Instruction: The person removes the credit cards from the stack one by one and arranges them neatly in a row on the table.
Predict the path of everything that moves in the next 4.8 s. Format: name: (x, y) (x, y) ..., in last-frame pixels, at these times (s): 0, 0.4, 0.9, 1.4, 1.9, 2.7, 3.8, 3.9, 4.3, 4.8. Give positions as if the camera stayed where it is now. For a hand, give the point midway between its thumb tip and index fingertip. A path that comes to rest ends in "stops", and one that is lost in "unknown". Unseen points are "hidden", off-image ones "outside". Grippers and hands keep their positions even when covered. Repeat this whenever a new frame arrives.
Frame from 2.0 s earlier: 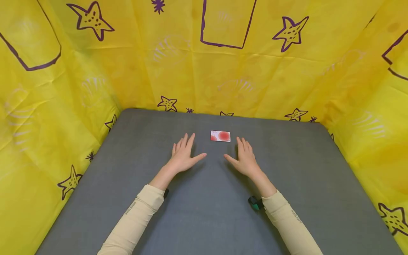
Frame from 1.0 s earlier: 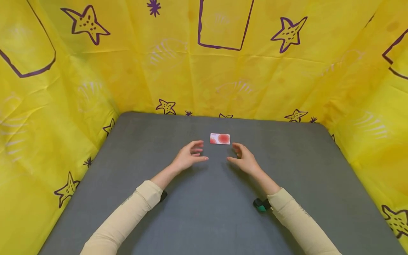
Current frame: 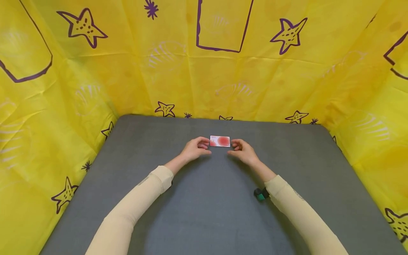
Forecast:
red and white card: (220, 141) (220, 141) (220, 141) (220, 141) (220, 140) (221, 140) (206, 155) (205, 157) (192, 161) (173, 167)
left hand: (208, 147) (209, 144) (210, 141) (211, 142) (211, 141) (211, 141) (196, 156) (194, 157) (180, 163) (161, 168)
right hand: (228, 147) (228, 144) (226, 142) (226, 142) (226, 142) (226, 142) (213, 158) (211, 160) (198, 165) (180, 170)

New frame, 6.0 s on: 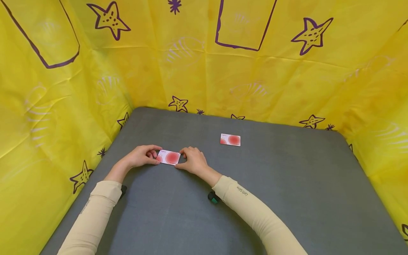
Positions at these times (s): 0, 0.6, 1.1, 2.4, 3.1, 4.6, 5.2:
left hand: (157, 157) (157, 157) (160, 159) (209, 172) (222, 176) (223, 149) (221, 140)
right hand: (174, 162) (174, 161) (177, 161) (210, 173) (229, 177) (238, 150) (239, 143)

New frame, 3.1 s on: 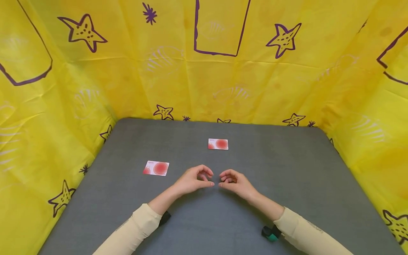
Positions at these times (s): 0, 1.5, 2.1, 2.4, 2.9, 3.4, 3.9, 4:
left hand: (210, 181) (211, 153) (208, 145) stops
right hand: (218, 182) (226, 154) (226, 146) stops

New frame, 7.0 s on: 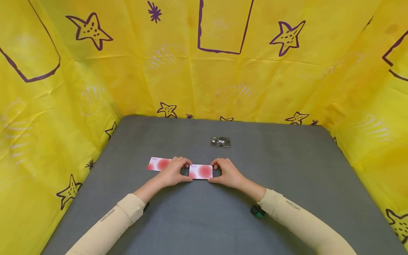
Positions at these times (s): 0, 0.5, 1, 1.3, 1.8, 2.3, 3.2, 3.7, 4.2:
red and white card: (201, 171) (192, 171) (186, 167) (184, 166) (182, 165) (182, 166) (182, 166) (182, 166) (188, 168)
left hand: (189, 174) (181, 173) (174, 170) (172, 169) (171, 167) (171, 167) (170, 167) (170, 168) (177, 169)
right hand: (207, 175) (199, 174) (192, 172) (190, 171) (189, 170) (189, 170) (188, 170) (188, 170) (192, 171)

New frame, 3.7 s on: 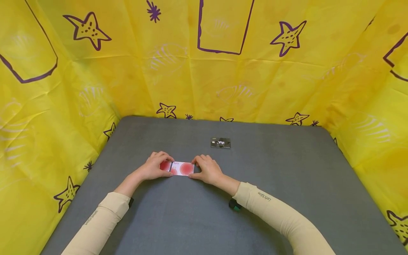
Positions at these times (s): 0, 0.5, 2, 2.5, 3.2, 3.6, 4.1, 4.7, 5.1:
red and white card: (182, 169) (192, 171) stops
left hand: (170, 169) (177, 170) (216, 183) (216, 172) (212, 153) (211, 146) (212, 144) stops
right hand: (188, 172) (192, 173) (224, 180) (229, 169) (227, 153) (228, 147) stops

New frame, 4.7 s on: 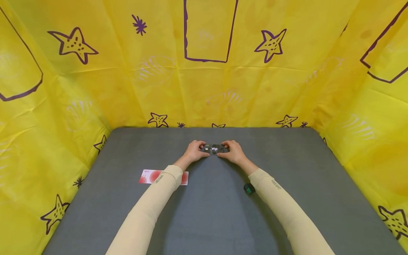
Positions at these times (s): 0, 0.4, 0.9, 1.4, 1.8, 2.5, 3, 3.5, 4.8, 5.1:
black VIP card: (214, 149) (214, 149) (213, 148) (213, 151) (212, 155) (210, 167) (208, 173) (206, 179) (199, 177) (199, 177)
left hand: (205, 150) (205, 149) (205, 149) (203, 152) (202, 158) (200, 169) (198, 175) (195, 182) (189, 180) (188, 180)
right hand: (218, 150) (218, 149) (218, 149) (218, 152) (217, 158) (216, 169) (215, 175) (213, 181) (205, 181) (205, 181)

